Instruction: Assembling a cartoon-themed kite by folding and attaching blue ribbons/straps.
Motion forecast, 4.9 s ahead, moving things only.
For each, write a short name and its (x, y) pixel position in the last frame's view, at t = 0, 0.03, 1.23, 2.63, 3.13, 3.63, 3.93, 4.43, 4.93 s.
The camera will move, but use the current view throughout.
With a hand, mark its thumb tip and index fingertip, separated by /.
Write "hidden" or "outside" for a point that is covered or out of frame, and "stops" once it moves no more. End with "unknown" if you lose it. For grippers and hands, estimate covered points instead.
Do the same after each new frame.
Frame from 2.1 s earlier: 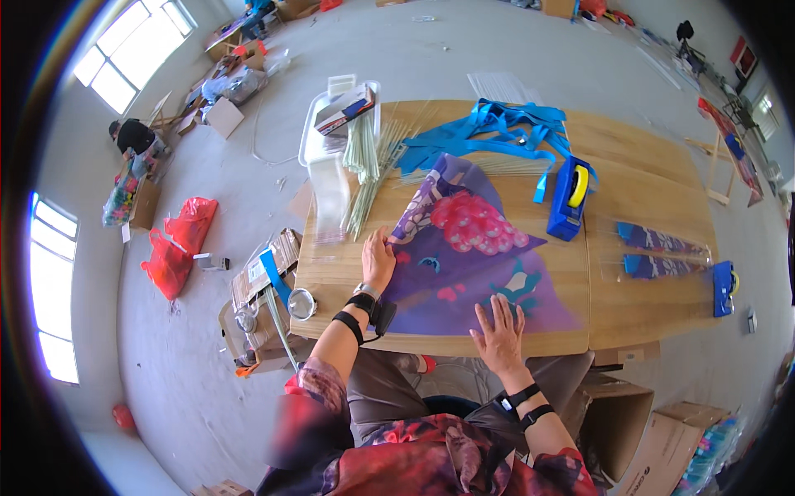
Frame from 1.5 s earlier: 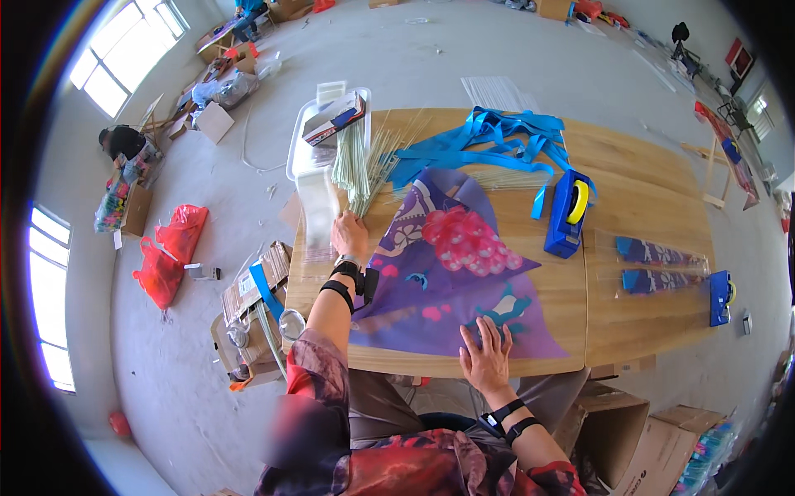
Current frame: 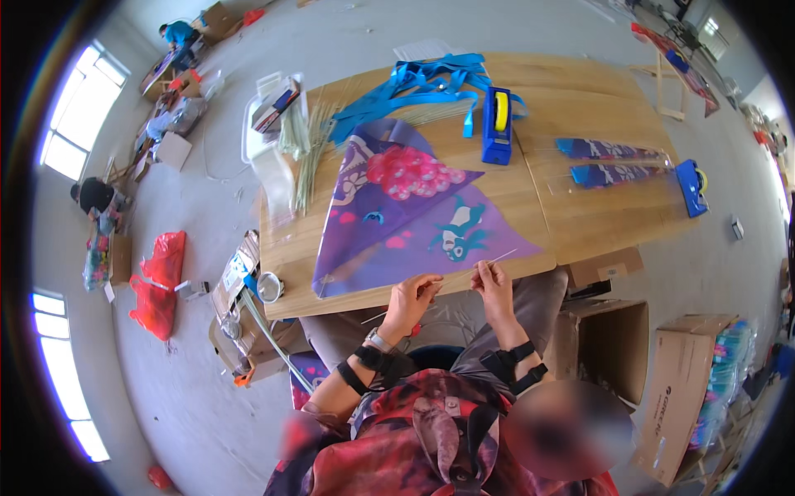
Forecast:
left hand: (435, 289)/(435, 280) (439, 286)/(439, 278) (455, 265)/(456, 261) (441, 266)/(444, 249) (368, 288)/(369, 275) (378, 302)/(376, 281) (379, 301)/(377, 280) (443, 208)/(442, 190) (488, 152)/(489, 152)
right hand: (485, 260)/(476, 267) (485, 261)/(476, 269) (529, 265)/(527, 249) (529, 265)/(527, 248) (532, 264)/(529, 248) (533, 262)/(530, 249) (535, 260)/(533, 244) (513, 165)/(516, 160) (505, 143)/(504, 148)

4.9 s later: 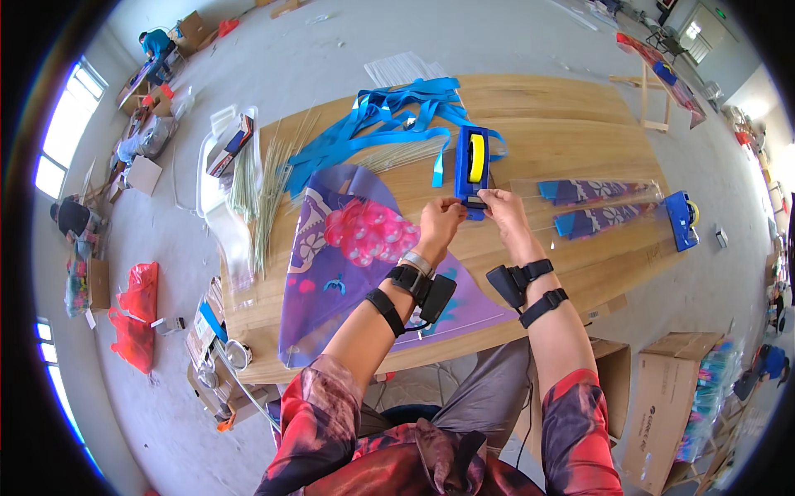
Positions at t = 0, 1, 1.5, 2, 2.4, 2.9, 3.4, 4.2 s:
left hand: (458, 203)/(459, 201) (458, 197)/(458, 205) (465, 206)/(459, 212) (309, 307)/(308, 305) (304, 349)/(303, 345) (316, 359)/(314, 360) (332, 357)/(330, 354) (335, 354)/(333, 352)
right hand: (478, 190)/(477, 195) (460, 400)/(458, 399) (463, 394)/(461, 392) (500, 355)/(502, 352) (496, 357)/(497, 347) (509, 333)/(510, 335) (512, 313)/(514, 310) (510, 307)/(514, 306)

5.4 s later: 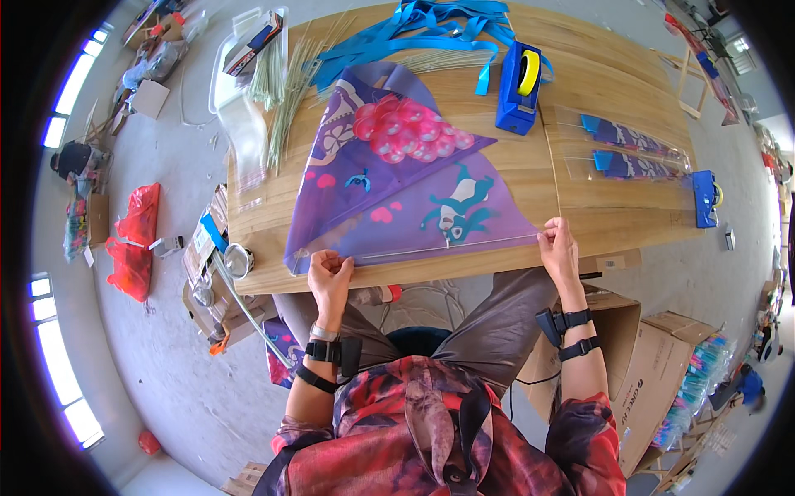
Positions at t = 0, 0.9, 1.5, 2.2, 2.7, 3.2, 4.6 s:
left hand: (349, 259)/(336, 254) (354, 258)/(339, 251) (353, 256)/(339, 249) (392, 292)/(384, 252) (392, 291)/(384, 251) (390, 290)/(384, 251) (360, 292)/(364, 259)
right hand: (541, 234)/(550, 223) (540, 232)/(550, 224) (539, 230)/(547, 223) (538, 227)/(545, 221) (537, 226)/(544, 219) (543, 227)/(551, 224) (542, 255)/(538, 235)

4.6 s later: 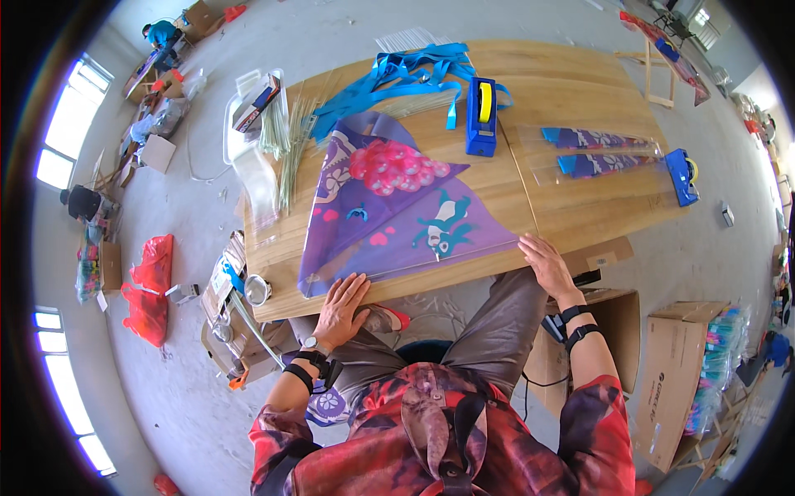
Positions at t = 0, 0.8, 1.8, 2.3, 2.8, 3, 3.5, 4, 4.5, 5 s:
left hand: (367, 311)/(368, 281) (391, 300)/(386, 271) (428, 297)/(430, 266) (428, 298)/(431, 265) unknown
right hand: (528, 258)/(521, 242) (497, 263)/(491, 242) (501, 139)/(504, 139) (495, 129)/(497, 134) (493, 145)/(494, 151) (500, 164)/(502, 170) (460, 253)/(462, 256) (456, 256)/(458, 259) stops

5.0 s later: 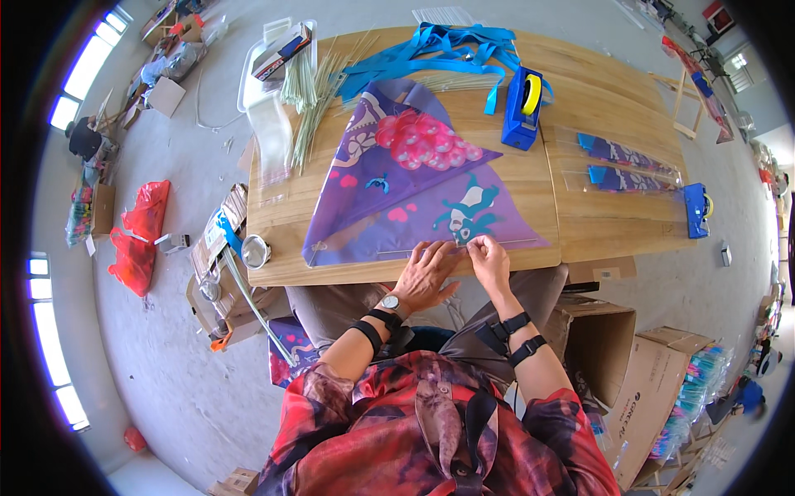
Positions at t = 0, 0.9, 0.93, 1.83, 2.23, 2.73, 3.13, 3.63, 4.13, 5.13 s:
left hand: (458, 284)/(464, 251) (459, 280)/(463, 248) (458, 280)/(462, 248) (442, 278)/(442, 250) (441, 278)/(440, 250) (438, 276)/(440, 254) (435, 276)/(441, 258) (434, 275)/(439, 260) (435, 275)/(442, 257) (440, 273)/(451, 255)
right hand: (470, 243)/(473, 246) (471, 235)/(480, 231) (473, 233)/(481, 229) (534, 123)/(534, 130) (534, 131)/(531, 137) (502, 173)/(502, 179) (462, 242)/(462, 246) (456, 246)/(457, 250) (456, 244)/(459, 249) (449, 240)/(466, 233)

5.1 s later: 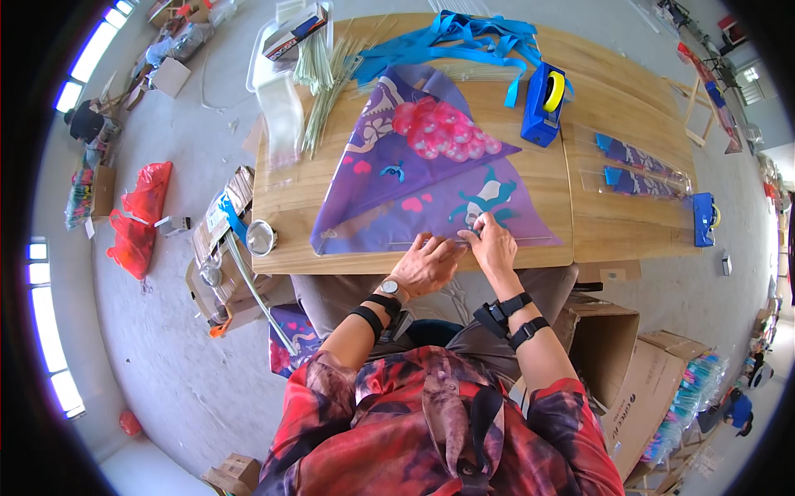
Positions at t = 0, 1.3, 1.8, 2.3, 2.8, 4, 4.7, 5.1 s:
purple cartoon princess kite: (424, 170) (444, 179) (512, 141) (469, 160) (469, 161) (440, 172) (433, 178) (436, 172)
left hand: (452, 266)/(464, 249) (382, 177)/(384, 159) (276, 129)/(271, 114) (340, 101)/(332, 102) (351, 154)/(354, 132) (423, 239)/(425, 214) (449, 264)/(447, 232) (459, 256)/(456, 223)
right hand: (462, 233)/(480, 227) (481, 268)/(480, 253) (641, 224)/(640, 226) (618, 115)/(620, 116) (596, 99)/(591, 94) (473, 190)/(477, 192) (485, 194)/(498, 170) (532, 183)/(536, 172)

